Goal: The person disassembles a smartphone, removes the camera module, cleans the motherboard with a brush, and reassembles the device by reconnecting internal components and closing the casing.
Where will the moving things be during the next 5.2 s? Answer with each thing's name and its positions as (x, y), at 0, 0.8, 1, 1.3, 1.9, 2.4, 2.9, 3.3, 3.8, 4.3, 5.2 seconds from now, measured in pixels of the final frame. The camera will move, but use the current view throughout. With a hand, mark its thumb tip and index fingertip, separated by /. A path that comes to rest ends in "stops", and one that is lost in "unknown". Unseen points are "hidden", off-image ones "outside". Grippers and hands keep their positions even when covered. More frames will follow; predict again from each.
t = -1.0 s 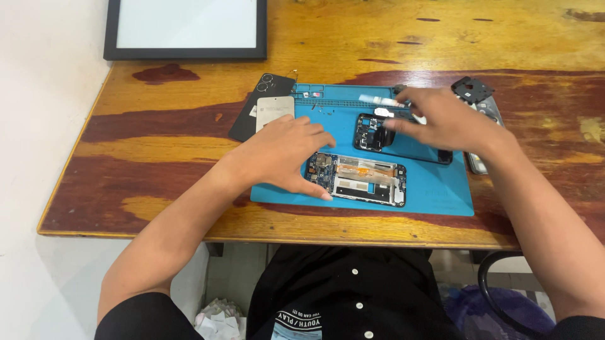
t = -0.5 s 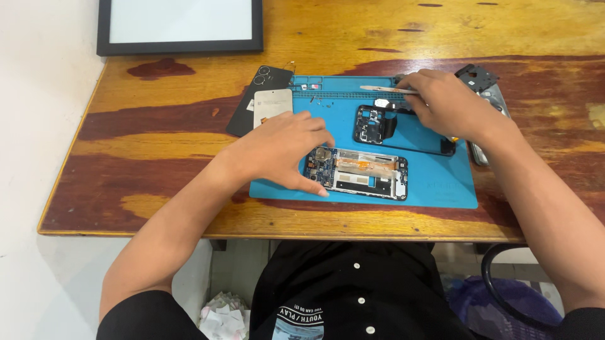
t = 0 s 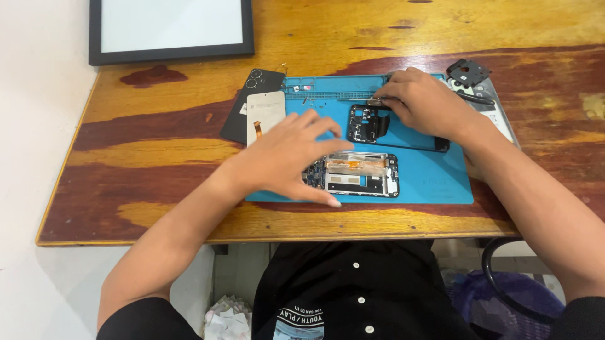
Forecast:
flat metal pry tool: (371, 100) (377, 100) (377, 99) (391, 93) (489, 56) (485, 94) (490, 95) stops
phone chassis with exposed motherboard: (351, 174) (351, 174) (351, 174) (351, 174) (351, 174) (351, 174) (351, 174) (360, 176) (358, 174) (357, 176) (345, 161)
left hand: (334, 209)/(347, 149) (341, 225)/(354, 182) (340, 225)/(354, 182) (339, 224)/(353, 182) (339, 224)/(354, 183) (340, 225)/(356, 185) (342, 226)/(357, 186) (344, 203)/(347, 168) (306, 140)/(319, 137) (325, 206)/(333, 144) (324, 187)/(333, 138)
right hand: (387, 104)/(378, 95) (424, 100)/(423, 83) (420, 102)/(412, 96) (427, 88)/(423, 83) (537, 55)/(536, 54) (507, 100)/(504, 97) (484, 76)/(485, 66) (393, 153)/(377, 116) (400, 153)/(387, 135) (436, 99)/(431, 81) (364, 201)/(350, 141)

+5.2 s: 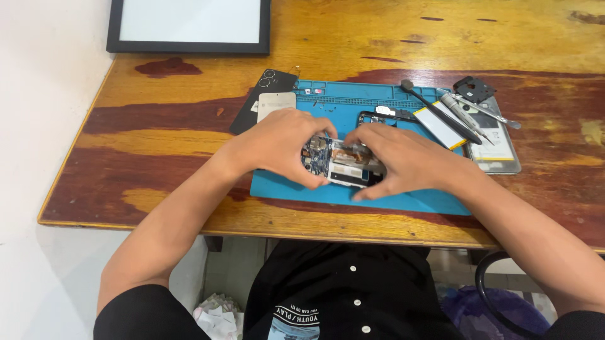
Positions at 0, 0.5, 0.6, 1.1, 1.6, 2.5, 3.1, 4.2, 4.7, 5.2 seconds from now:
phone chassis with exposed motherboard: (344, 162) (356, 141) (353, 136) (303, 127) (271, 68) (241, 38) (285, 90) (337, 120) (341, 121) (342, 116)
phone display panel with orange flex cable: (275, 106) (275, 106) (275, 106) (275, 106) (275, 106) (272, 129) (378, 110) (364, 123) (395, 113) (387, 104)
left hand: (322, 183)/(334, 138) (315, 193)/(335, 106) (327, 184)/(344, 86) (324, 138)/(320, 114) (287, 68)/(266, 79) (250, 37)/(243, 26) (240, 47)/(301, 48) (340, 115)/(335, 96) (343, 131)/(346, 76) (348, 122)/(340, 71)
right hand: (359, 200)/(350, 143) (380, 176)/(371, 117) (376, 176)/(372, 116) (380, 159)/(374, 95) (288, 117)/(316, 125) (262, 118)/(281, 113) (390, 81)/(367, 78) (350, 124)/(347, 85) (344, 131)/(346, 81) (354, 125)/(345, 88)

